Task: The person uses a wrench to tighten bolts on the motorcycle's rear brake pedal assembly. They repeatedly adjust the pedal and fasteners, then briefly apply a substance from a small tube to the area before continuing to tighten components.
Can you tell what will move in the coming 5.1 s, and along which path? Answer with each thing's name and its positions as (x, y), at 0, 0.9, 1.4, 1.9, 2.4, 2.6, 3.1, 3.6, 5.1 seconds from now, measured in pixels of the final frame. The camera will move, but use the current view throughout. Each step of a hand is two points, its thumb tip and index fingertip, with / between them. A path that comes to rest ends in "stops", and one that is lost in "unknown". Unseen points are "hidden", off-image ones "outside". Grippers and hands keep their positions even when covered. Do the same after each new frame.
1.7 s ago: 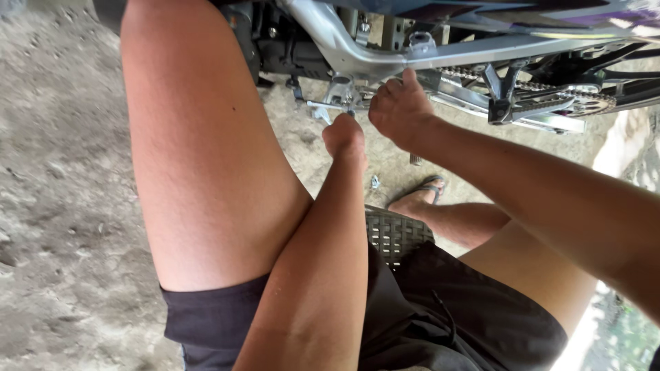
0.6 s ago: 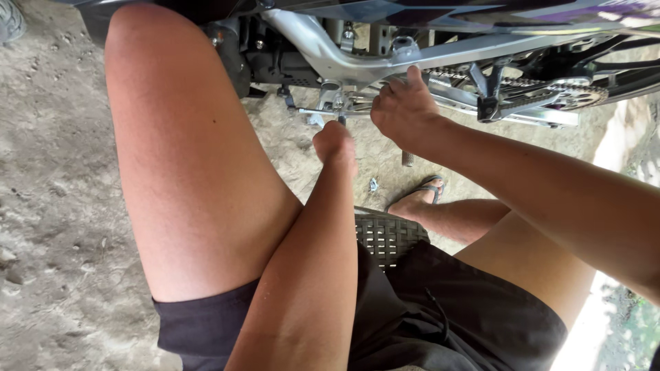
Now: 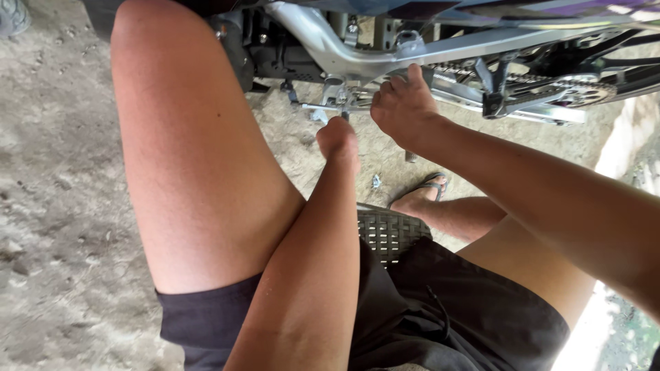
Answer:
right hand: (399, 121)/(393, 102) (390, 125)/(382, 104) (390, 124)/(378, 102) (392, 128)/(379, 105) (401, 127)/(392, 108) (401, 121)/(392, 100) (404, 127)/(393, 99) (395, 123)/(387, 103) (390, 131)/(382, 111)

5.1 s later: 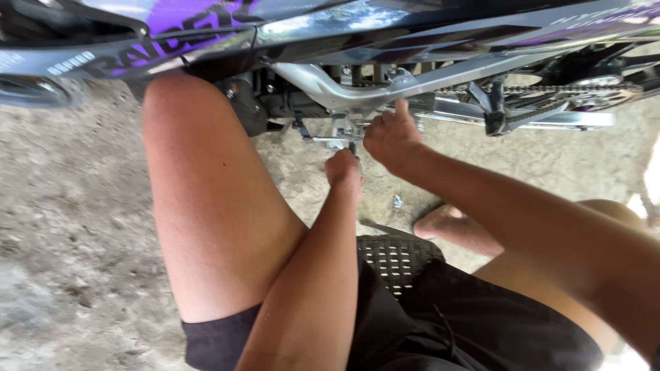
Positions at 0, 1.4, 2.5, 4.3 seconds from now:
small white cloth: hidden (571, 128) (481, 127) hidden
left hand: (350, 152)/(356, 157) (577, 133)/(560, 124) (474, 127)/(472, 131) outside
right hand: (393, 153)/(384, 134) (573, 138)/(558, 136) (497, 133)/(485, 138) (571, 107)/(549, 119)

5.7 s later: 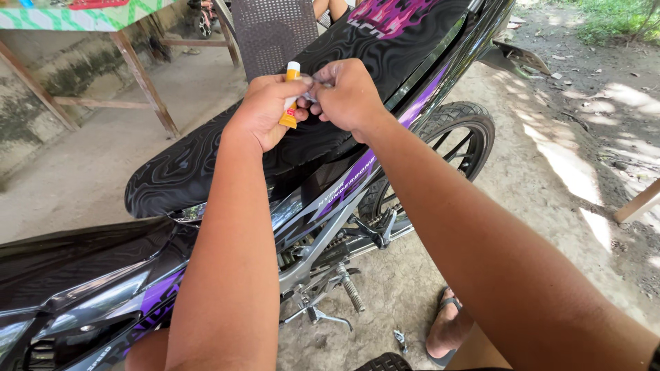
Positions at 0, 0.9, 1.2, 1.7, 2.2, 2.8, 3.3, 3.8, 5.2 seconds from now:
small white cloth: (310, 94) (388, 149) (387, 210) (390, 231) (370, 247) (358, 272) (354, 272) (350, 276) hidden
small yellow tube with white cap: (291, 96) (263, 66) (270, 85) (274, 93) hidden hidden hidden hidden hidden
left hand: (304, 75)/(308, 83) (272, 77)/(258, 66) (283, 82)/(267, 87) (288, 102)/(257, 76) (342, 251)/(341, 245) (347, 282)/(353, 275) (351, 279)/(349, 276) (352, 280)/(350, 275) (324, 306)/(323, 311)
right hand: (311, 85)/(307, 90) (390, 144)/(390, 155) (388, 207)/(388, 213) (389, 229)/(391, 236) (375, 243)/(373, 245) (360, 269)/(362, 265) (360, 264)/(355, 265) (353, 276)/(349, 274) (373, 271)/(364, 269)

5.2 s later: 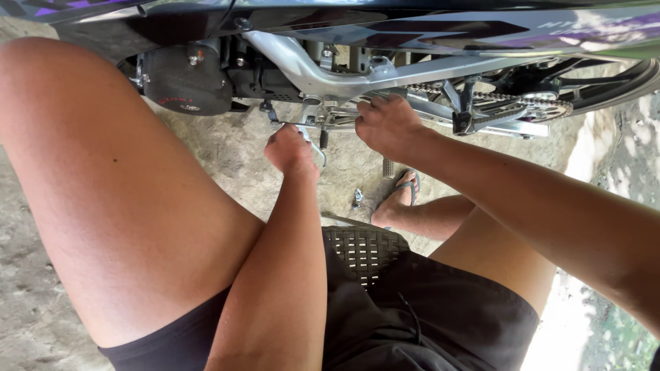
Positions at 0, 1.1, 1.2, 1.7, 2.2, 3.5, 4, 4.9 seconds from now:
small white cloth: hidden hidden hidden hidden (352, 129) (380, 119) (355, 122) (363, 119)
left hand: (294, 128)/(292, 134) (305, 129)/(308, 129) (308, 130)/(310, 129) (318, 126)/(319, 122) (354, 134)/(351, 124) (374, 125)/(373, 124) (353, 132)/(354, 133) (356, 131)/(360, 131)
right hand: (381, 136)/(374, 127) (369, 135)/(367, 133) (367, 136)/(367, 135) (367, 133)/(370, 133) (372, 126)/(371, 128) (401, 151)/(400, 139) (402, 155)/(399, 146) (394, 157)/(395, 148)

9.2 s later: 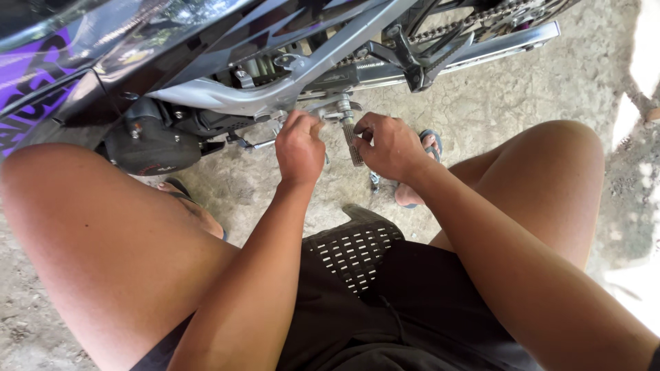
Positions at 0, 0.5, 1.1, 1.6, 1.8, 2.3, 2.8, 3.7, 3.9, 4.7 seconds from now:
small white cloth: (319, 114) (319, 116) (311, 121) (317, 120) (313, 119) (282, 118) (287, 121) (293, 135) hidden hidden
left hand: (318, 124)/(319, 127) (316, 128)/(317, 126) (306, 134)/(312, 132) (311, 131)/(316, 129) (310, 134)/(316, 130) (291, 145)/(295, 138) (298, 141)/(303, 138) (294, 142)/(295, 141) (300, 141)/(298, 139) (309, 143)/(301, 138)
right hand: (358, 142)/(362, 132) (358, 142)/(362, 132) (358, 143)/(361, 134) (362, 141)/(365, 132) (361, 143)/(363, 133) (359, 144)/(361, 134) (362, 144)/(363, 134) (345, 143)/(345, 135) (322, 141)/(319, 139) (315, 143)/(318, 139)

